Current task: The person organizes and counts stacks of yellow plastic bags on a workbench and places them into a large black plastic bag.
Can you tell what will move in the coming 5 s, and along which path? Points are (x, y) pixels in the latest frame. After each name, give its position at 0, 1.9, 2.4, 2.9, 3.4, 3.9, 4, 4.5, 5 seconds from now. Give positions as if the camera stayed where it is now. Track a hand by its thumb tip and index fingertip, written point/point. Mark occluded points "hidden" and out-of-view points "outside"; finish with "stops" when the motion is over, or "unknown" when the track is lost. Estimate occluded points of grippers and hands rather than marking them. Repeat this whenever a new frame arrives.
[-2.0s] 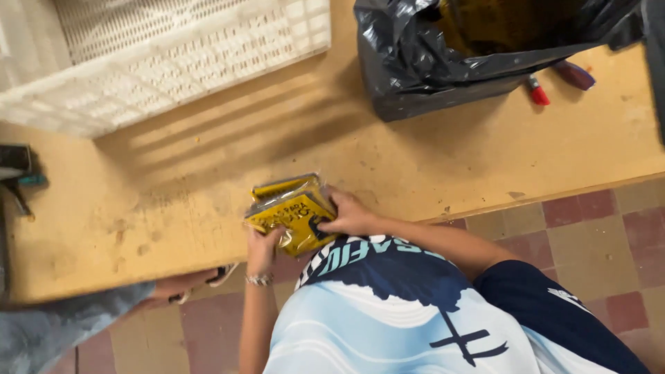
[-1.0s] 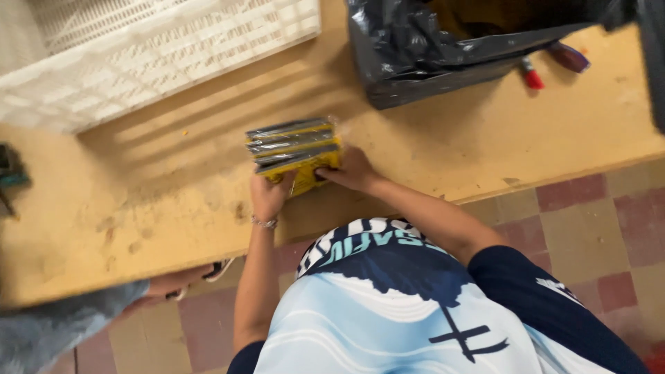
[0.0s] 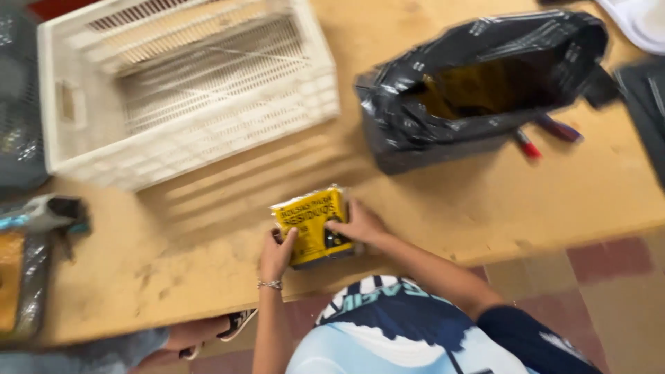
left hand: (299, 227)/(281, 230) (254, 255)/(251, 259) stops

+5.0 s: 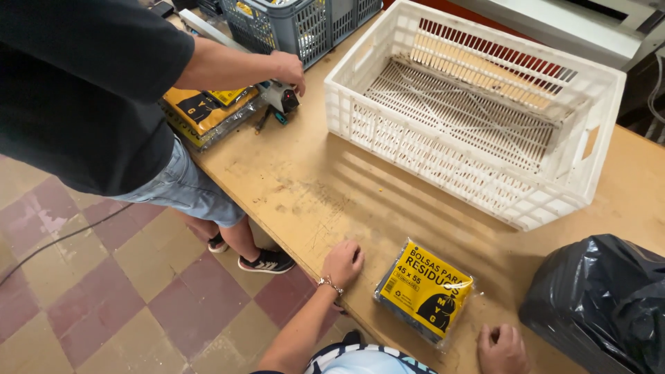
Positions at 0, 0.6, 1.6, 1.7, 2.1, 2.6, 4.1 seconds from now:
left hand: (363, 252)/(359, 259) (361, 251)/(358, 256) (357, 256)/(358, 257) (354, 256)/(357, 256) (359, 256)/(358, 257) (368, 261)/(363, 260) (338, 304)/(332, 291)
right hand: (487, 326)/(494, 336) (487, 324)/(495, 334) (488, 326)/(496, 337) (487, 328)/(496, 339) (490, 326)/(499, 339) (490, 328)/(497, 340) (266, 368)/(279, 354)

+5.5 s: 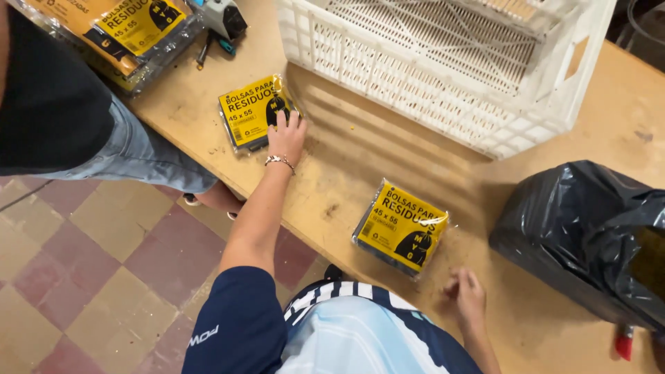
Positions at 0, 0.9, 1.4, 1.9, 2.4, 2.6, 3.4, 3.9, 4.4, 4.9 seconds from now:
yellow bag packet: (258, 112) (296, 169) (307, 190) (315, 187) (316, 188) (335, 195) (408, 283) (452, 302) outside outside
left hand: (293, 137)/(301, 122) (318, 185)/(320, 186) (323, 208)/(312, 198) (305, 186)/(288, 179) (283, 181)/(273, 177) (295, 182)/(284, 176) (362, 263)/(366, 255) (362, 257)/(363, 243) (362, 279)/(367, 261) (394, 288)/(387, 262)
right hand: (462, 268)/(451, 273) (461, 257)/(453, 266) (459, 259)/(452, 267) (459, 262)/(451, 269) (454, 263)/(449, 271) (454, 258)/(452, 263) (405, 290)/(423, 303) (422, 281)/(436, 292) (419, 293)/(421, 285) (472, 292)/(488, 266)

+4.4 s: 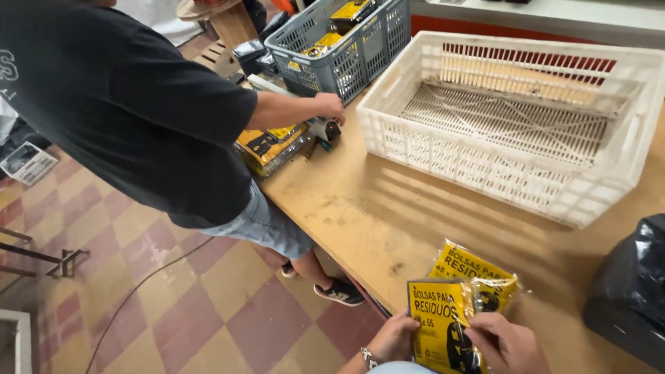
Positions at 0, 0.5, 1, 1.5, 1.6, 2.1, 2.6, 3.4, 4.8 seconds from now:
yellow bag packet: (445, 325) (492, 344) (488, 352) (461, 280) (465, 280) (468, 277) (507, 314) outside outside
left hand: (421, 327)/(427, 312) (450, 336)/(446, 314) (447, 341)/(449, 334) (432, 280)/(427, 279) (435, 280)/(429, 277) (442, 279)/(437, 267) (468, 300)/(470, 292) (514, 358)/(503, 344) (476, 314)/(471, 290)
right hand: (471, 335)/(473, 328) (541, 352)/(561, 328) (522, 363)/(519, 351) (493, 286)/(488, 281) (501, 287)/(494, 287) (482, 282)/(489, 282) (542, 332)/(548, 328) outside (538, 353)/(548, 351)

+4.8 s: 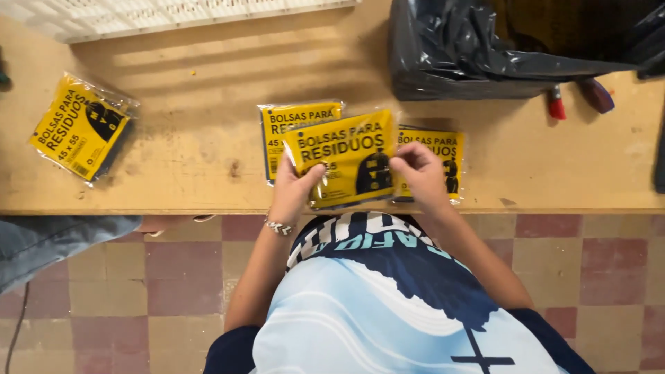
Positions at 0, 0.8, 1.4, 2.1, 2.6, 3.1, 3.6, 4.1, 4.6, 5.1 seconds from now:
stack of yellow bag packets: (299, 135) (299, 135) (299, 135) (299, 135) (299, 135) (306, 145) (305, 144) (297, 161) (283, 180) (299, 171)
yellow bag packet: (343, 159) (426, 162) (425, 163) (425, 163) hidden hidden hidden hidden hidden hidden
small bunch of yellow bag packets: hidden hidden hidden (349, 147) (429, 164) stops
left hand: (326, 168)/(309, 148) (399, 161)/(388, 148) (284, 151)/(271, 141) (320, 161)/(304, 164) (402, 162)/(389, 147) (282, 148)/(270, 142) (287, 143)/(264, 130) (280, 170)/(265, 162) (271, 187)/(246, 182) (286, 175)/(270, 165)
right hand: (385, 163)/(390, 155) (457, 168)/(463, 161) (336, 161)/(346, 134) (360, 158)/(384, 122) (452, 170)/(474, 151) (333, 177)/(338, 139) (332, 165)/(335, 132) (323, 167)/(329, 147) (310, 185)/(312, 167) (319, 173)/(330, 150)

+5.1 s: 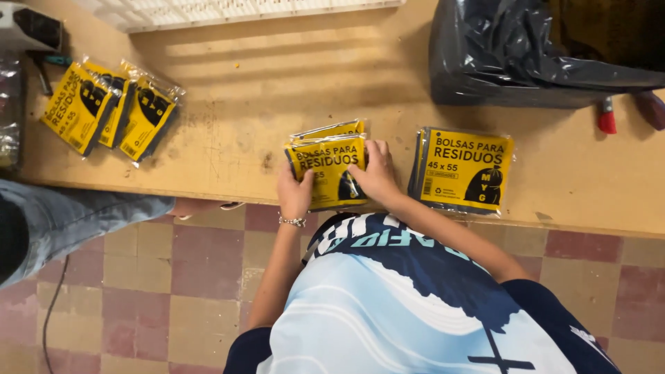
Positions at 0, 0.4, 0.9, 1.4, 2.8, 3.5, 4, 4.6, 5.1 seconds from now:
stack of yellow bag packets: (328, 168) (335, 173) (333, 173) (331, 168) (324, 143) (471, 177) (459, 178) (465, 184) (486, 245)
yellow bag packet: (78, 108) (78, 108) (68, 94) (331, 157) hidden hidden hidden hidden hidden
left hand: (315, 171)/(300, 160) (255, 137)/(226, 130) (83, 107)/(83, 106) (337, 195)/(339, 188) (309, 145)/(297, 141) (461, 175)/(436, 165) (437, 170)/(417, 153) (483, 172)/(468, 125) (487, 232)/(474, 236)
right hand: (348, 171)/(361, 149) (341, 169)/(356, 157) (353, 169)/(369, 145) (363, 158)/(367, 141) (339, 156)/(349, 142) (487, 170)/(513, 161) (480, 165)/(491, 162) (478, 239)/(473, 246) (483, 250)/(478, 245)

